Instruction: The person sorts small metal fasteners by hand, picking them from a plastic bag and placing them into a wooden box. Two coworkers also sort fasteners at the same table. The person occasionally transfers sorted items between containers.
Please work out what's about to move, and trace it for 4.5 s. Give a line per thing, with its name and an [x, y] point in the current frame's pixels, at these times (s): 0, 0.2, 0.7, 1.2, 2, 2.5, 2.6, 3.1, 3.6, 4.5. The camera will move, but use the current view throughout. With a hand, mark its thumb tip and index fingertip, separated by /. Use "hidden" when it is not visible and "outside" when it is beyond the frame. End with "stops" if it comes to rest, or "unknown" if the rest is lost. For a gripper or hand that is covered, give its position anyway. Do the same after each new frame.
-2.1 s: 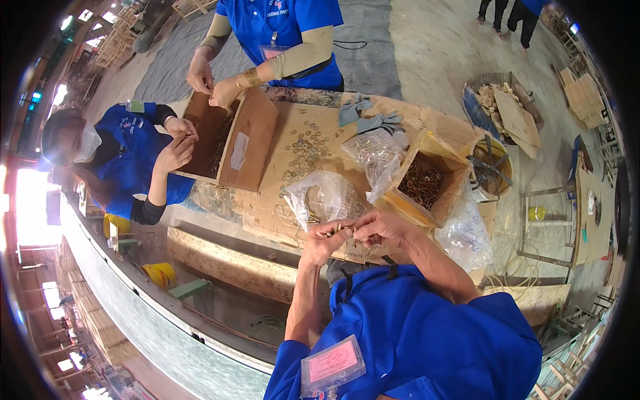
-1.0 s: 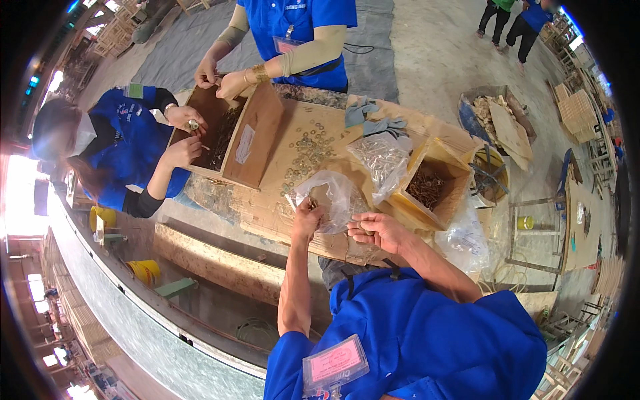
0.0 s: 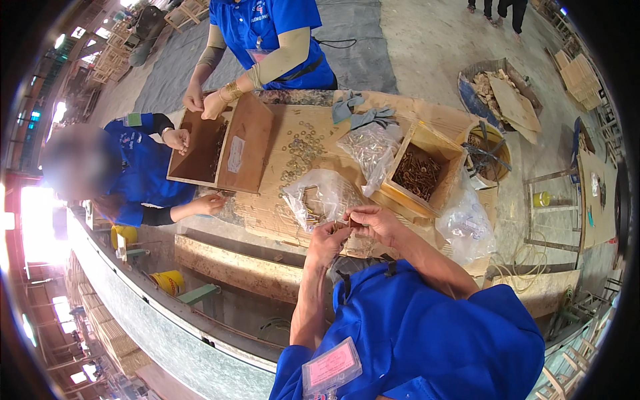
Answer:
handful of brass bolts: [334, 230] [336, 229] [325, 218] [310, 227] [320, 206] [302, 226] [309, 229] [325, 232] [317, 228] hidden
handful of metal washers: [357, 225] [360, 225] [360, 224] [352, 228] [360, 228] [355, 235] [353, 235] [357, 235] [356, 227] [329, 205]
left hand: [351, 228]/[349, 232] [351, 229]/[350, 232] [345, 217]/[347, 219] [308, 214]/[312, 212] [333, 208]/[327, 208] [316, 217]/[318, 218] [326, 222]/[327, 221] [342, 229]/[343, 225] [325, 216]/[329, 211] [215, 147]/[216, 149]
right hand: [355, 213]/[347, 213] [357, 214]/[349, 214] [354, 215]/[351, 216] [344, 222]/[339, 220] [357, 217]/[352, 217] [348, 226]/[341, 225] [347, 228]/[339, 227] [349, 222]/[340, 230] [351, 222]/[346, 222] [323, 189]/[317, 189]

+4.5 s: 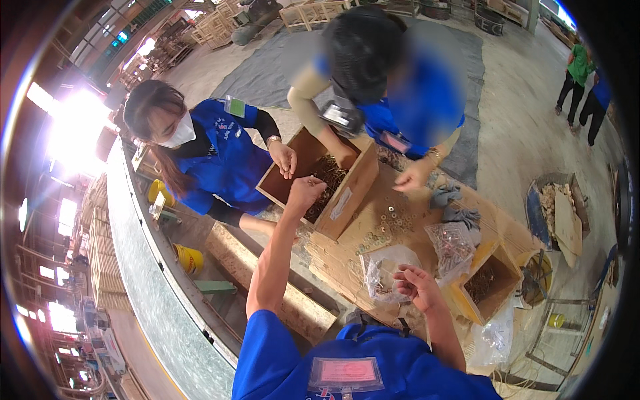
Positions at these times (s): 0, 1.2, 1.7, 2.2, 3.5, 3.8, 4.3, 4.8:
clear plastic bag of bolts: [386, 272] [386, 272] [386, 272] [386, 272] [389, 271] [393, 277] [396, 288] [396, 290]
handful of metal washers: [407, 286] [427, 280] [427, 285] [427, 315] hidden hidden hidden hidden
left hand: [326, 184]/[324, 185] [339, 199]/[328, 195] [336, 160]/[331, 157] [403, 317]/[406, 313] [400, 288]/[404, 287] [362, 264]/[356, 257] [385, 247]/[371, 231] [411, 250]/[409, 222]
right hand: [410, 271]/[402, 267] [430, 261]/[424, 259] [423, 273]/[418, 266] [433, 305]/[426, 302] [424, 292]/[418, 300] [425, 288]/[421, 293] [430, 299]/[427, 305] [429, 300]/[425, 307]

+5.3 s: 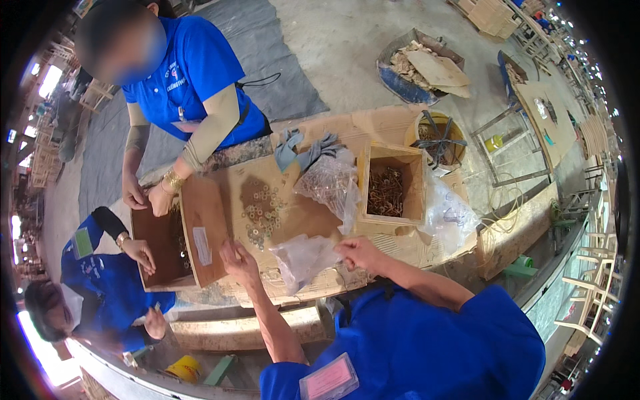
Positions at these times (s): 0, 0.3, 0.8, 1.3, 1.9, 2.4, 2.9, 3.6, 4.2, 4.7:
clear plastic bag of bolts: [303, 259] [319, 258] [293, 250] [291, 252] [300, 256] [297, 263] stops
handful of metal washers: hidden hidden hidden [361, 263] [354, 264] [355, 270] [343, 273] [349, 272] [341, 276] [341, 271]
left hand: [242, 241]/[236, 234] [301, 267]/[301, 262] [283, 259]/[270, 251] [280, 270]/[281, 263] [289, 272]/[289, 267] [339, 267]/[338, 257] [317, 269]/[327, 258] [287, 262]/[285, 263] [323, 273]/[318, 262] [322, 261]/[337, 262]
right hand: [339, 249]/[336, 254] [363, 241]/[360, 242] [359, 261]/[352, 261] [350, 256]/[343, 258] [343, 258]/[338, 260] [344, 263]/[334, 265] [340, 268]/[331, 266] [341, 269]/[334, 266] [334, 271]/[327, 271] [340, 270]/[334, 268]

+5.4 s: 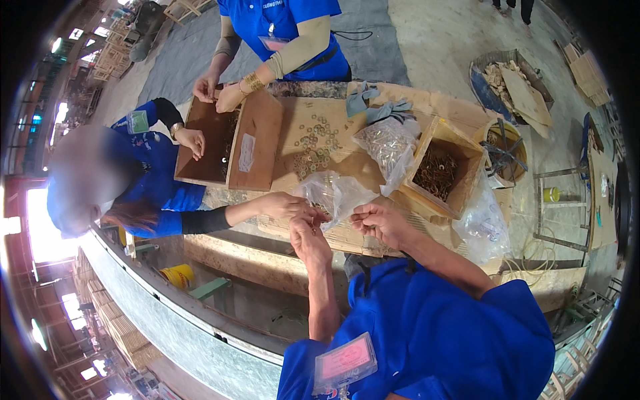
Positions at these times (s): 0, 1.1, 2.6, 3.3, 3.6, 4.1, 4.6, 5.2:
clear plastic bag of bolts: [334, 196] [315, 202] [332, 203] [328, 197] [319, 199] stops
handful of metal washers: [364, 224] hidden [383, 224] [380, 220] [370, 224] [376, 230] [370, 224] [373, 226]
handful of brass bolts: hidden hidden hidden hidden [354, 228] [357, 230] [340, 226] [311, 191]
left hand: [300, 215]/[311, 218] [339, 218]/[338, 219] [323, 216]/[323, 212] [348, 215]/[346, 218] [365, 226]/[363, 228] [367, 228]/[363, 227] [358, 216]/[359, 210] [320, 190]/[319, 193]
right hand: [362, 215]/[354, 213] [330, 197]/[330, 193] [384, 219]/[376, 211] [378, 210]/[374, 209] [368, 216]/[365, 215] [370, 220]/[366, 220] [364, 222]/[361, 220] [371, 220]/[365, 213]

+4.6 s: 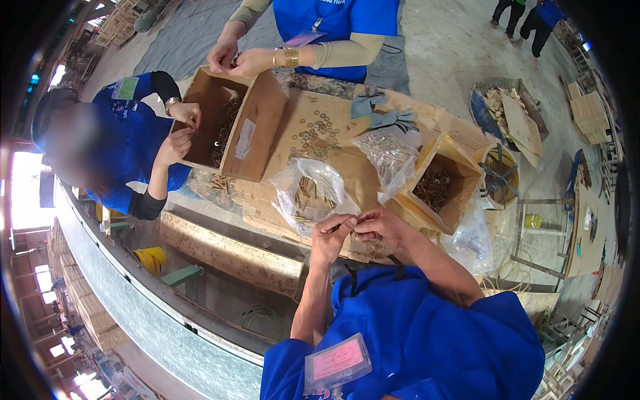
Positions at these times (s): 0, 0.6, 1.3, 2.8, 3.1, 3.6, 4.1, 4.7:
handful of brass bolts: [333, 228] [303, 189] [353, 229] [359, 225] [348, 224] [300, 217] [302, 195] [340, 227]
left hand: [353, 220]/[354, 214] [313, 189]/[310, 191] [365, 231]/[364, 233] [370, 220]/[364, 219] [366, 220]/[360, 211] [288, 203]/[296, 205] [308, 200]/[306, 201] [357, 220]/[359, 213]
right hand: [357, 226]/[353, 224] [363, 225]/[356, 217] [369, 211]/[356, 196] [372, 216]/[361, 208] [364, 225]/[355, 222] [362, 223]/[356, 212] [365, 222]/[360, 213] [362, 213]/[351, 213]

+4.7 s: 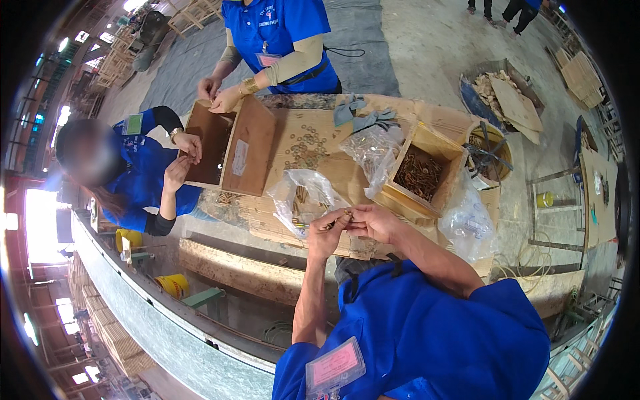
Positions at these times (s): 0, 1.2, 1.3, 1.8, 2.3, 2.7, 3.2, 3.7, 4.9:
handful of brass bolts: [331, 224] [294, 231] [291, 228] hidden hidden hidden hidden hidden hidden
handful of metal washers: hidden hidden hidden hidden hidden [337, 168] [371, 226] [370, 232] [343, 219]
handful of brass bolts: hidden hidden hidden hidden hidden hidden hidden [302, 204] [309, 216]
left hand: [346, 215]/[348, 210] [281, 215]/[296, 218] [276, 214]/[290, 218] [228, 140]/[226, 150] [230, 162]/[227, 159] [301, 206]/[302, 202] [330, 199]/[327, 196] [320, 201]/[314, 195] [316, 212]/[318, 209]
right hand: [353, 210]/[343, 212] [328, 181]/[327, 175] [322, 169]/[322, 159] [316, 169]/[312, 161] [311, 167]/[312, 164] [332, 157]/[328, 157] [367, 210]/[362, 209] [364, 219]/[360, 219] [343, 212]/[337, 211]

